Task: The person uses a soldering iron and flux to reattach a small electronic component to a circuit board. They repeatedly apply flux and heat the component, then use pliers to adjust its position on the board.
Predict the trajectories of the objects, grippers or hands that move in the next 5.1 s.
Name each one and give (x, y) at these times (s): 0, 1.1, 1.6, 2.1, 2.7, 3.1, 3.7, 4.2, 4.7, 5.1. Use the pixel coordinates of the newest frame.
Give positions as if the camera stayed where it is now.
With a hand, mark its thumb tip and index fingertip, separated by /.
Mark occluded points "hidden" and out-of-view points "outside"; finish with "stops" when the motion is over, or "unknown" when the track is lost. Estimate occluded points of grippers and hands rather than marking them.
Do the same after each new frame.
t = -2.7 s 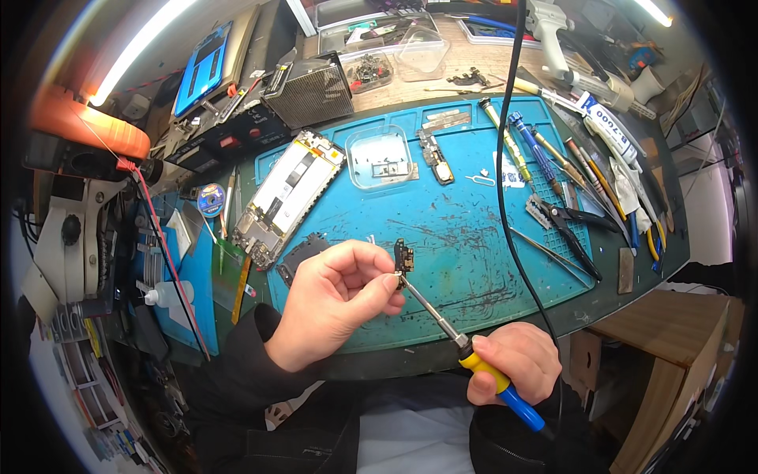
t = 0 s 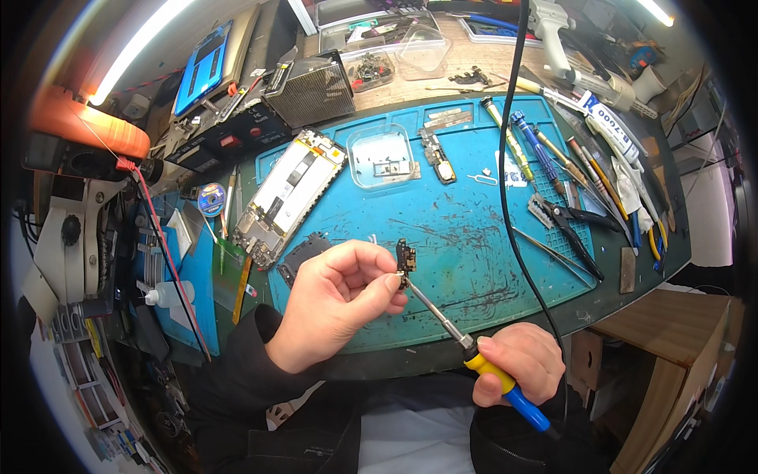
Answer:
soldering iron with yellow and blue handle: (478, 359) (509, 320) (454, 299) (470, 289) (473, 290) (490, 279) (482, 299) (479, 302) (477, 300) (526, 317)
small black circuit board: hidden (417, 282) (420, 333) (435, 318) (421, 299) (428, 302) (425, 318) (433, 319) (421, 296) (409, 287)
right hand: (470, 372)/(481, 341) (466, 362)/(505, 314) (433, 340)/(416, 309) (445, 326)/(429, 299) (449, 324)/(443, 302) (455, 308)/(464, 288) (457, 332)/(445, 310) (455, 334)/(442, 315) (444, 335)/(451, 308) (498, 363)/(513, 307)

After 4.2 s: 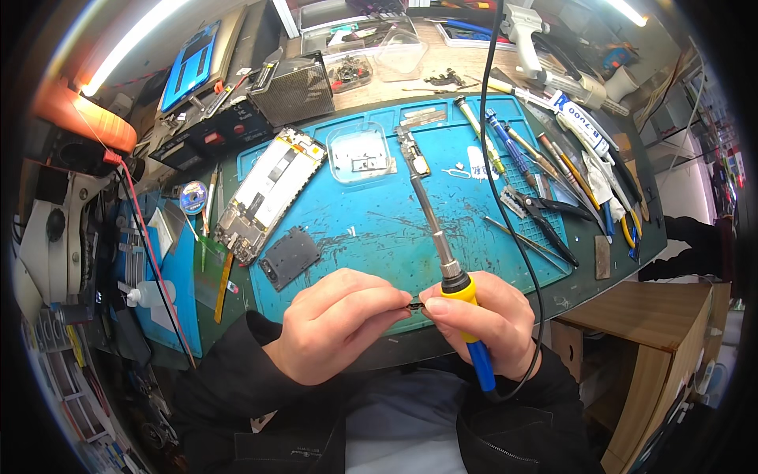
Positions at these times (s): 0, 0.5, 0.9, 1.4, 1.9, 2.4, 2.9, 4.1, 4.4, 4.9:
soldering iron with yellow and blue handle: (457, 287) (455, 285) (504, 300) (484, 329) (469, 342) (464, 342) (464, 343) (469, 338) stops
small black circuit board: (413, 306) (401, 284) (388, 279) stops
left hand: (401, 314)/(403, 295) (385, 281)/(380, 269) (374, 275)/(375, 260) (370, 305)/(379, 289) (368, 301)/(377, 291) (369, 301)/(379, 290) (368, 301)/(378, 290) (356, 306)/(368, 299) stops
right hand: (436, 320)/(423, 298) (426, 322)/(431, 292) (480, 346)/(491, 290) (502, 357)/(482, 311) (466, 341)/(468, 323) (460, 345)/(464, 324) (461, 346)/(464, 324) (468, 339)/(467, 321) (465, 340)/(465, 319) (471, 337)/(469, 318)

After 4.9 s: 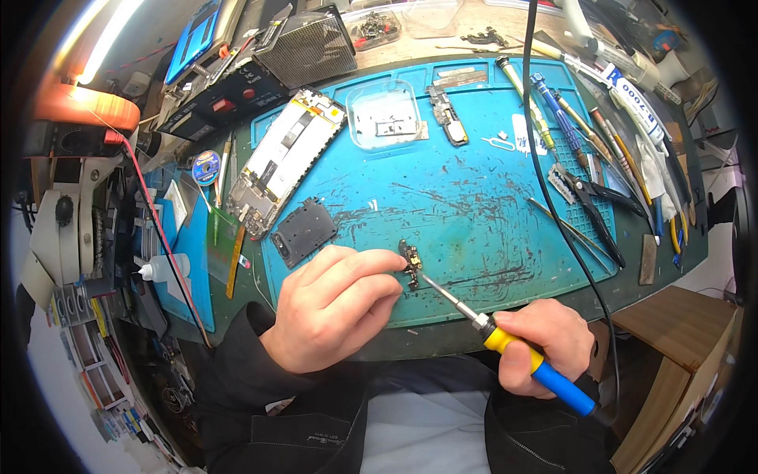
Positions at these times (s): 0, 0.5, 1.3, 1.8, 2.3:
small black circuit board: (411, 263) (411, 263) (430, 251) (432, 245) (420, 245)
left hand: (379, 292)/(391, 287) (367, 284)/(382, 270) (403, 257)/(416, 246) (411, 256)/(415, 242) (399, 258)/(397, 242)

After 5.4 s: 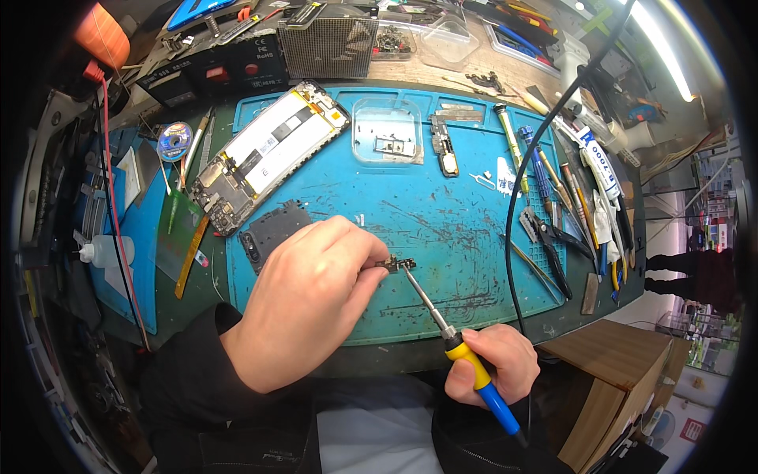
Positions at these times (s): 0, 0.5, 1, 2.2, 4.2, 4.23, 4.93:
tiny electronic component: hidden hidden hidden hidden (381, 204) (382, 208) (407, 236)

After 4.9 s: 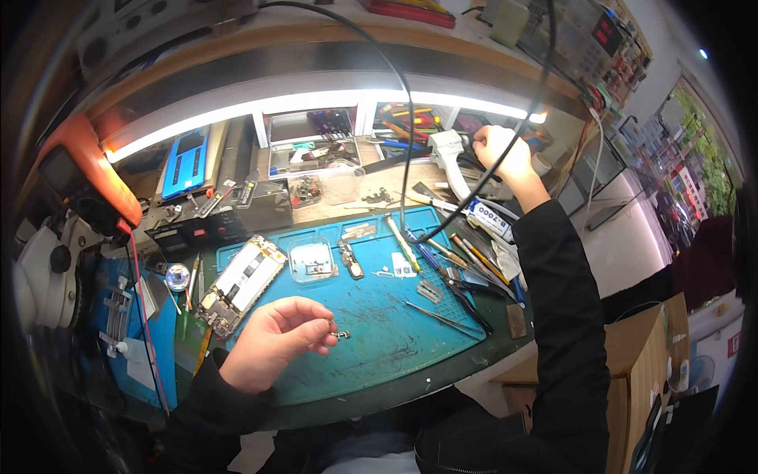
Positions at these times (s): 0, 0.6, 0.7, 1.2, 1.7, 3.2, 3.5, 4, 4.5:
black-handled cutting pliers: (459, 288) (459, 288) (459, 288) (470, 280) (469, 275) (359, 318) (356, 320) stops
tiny electronic component: (332, 321) (335, 317) (334, 319) (335, 324) (336, 321) (317, 306) (314, 307) stops
left hand: (321, 325)/(324, 319) (326, 325)/(330, 318) (326, 326)/(331, 318) (328, 326)/(337, 320) (328, 324)/(340, 317) (313, 316)/(313, 296) (308, 314)/(303, 293) (309, 318)/(303, 296) (310, 321)/(304, 302)
right hand: (476, 144)/(475, 142) (449, 144)/(461, 133) (451, 146)/(463, 139) (472, 293)/(477, 263) (487, 282)/(487, 268) (359, 332)/(350, 300) stops

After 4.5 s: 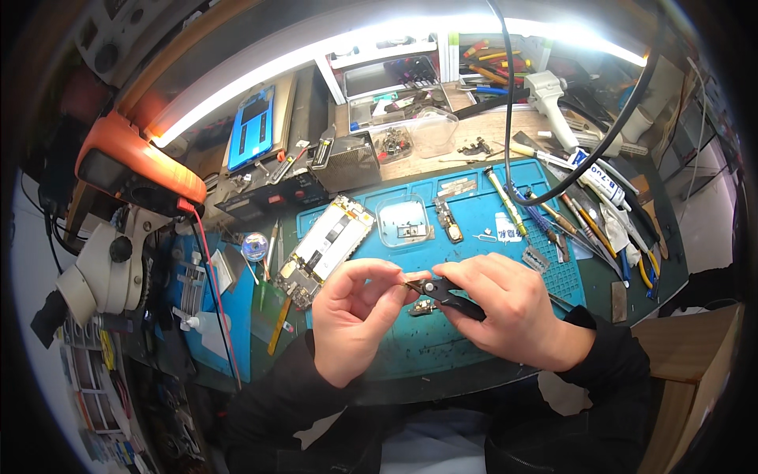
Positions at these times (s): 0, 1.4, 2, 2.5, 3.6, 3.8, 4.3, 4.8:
tiny electronic component: (406, 283) (405, 296) (403, 303) (403, 303) (403, 291) (404, 290) (404, 286) (405, 281)
left hand: (399, 293)/(394, 272) (398, 304)/(390, 291) (396, 306)/(389, 299) (400, 305)/(385, 300) (396, 299)/(389, 285) (397, 298)/(390, 284) (398, 296)/(392, 280) (398, 291)/(390, 276)

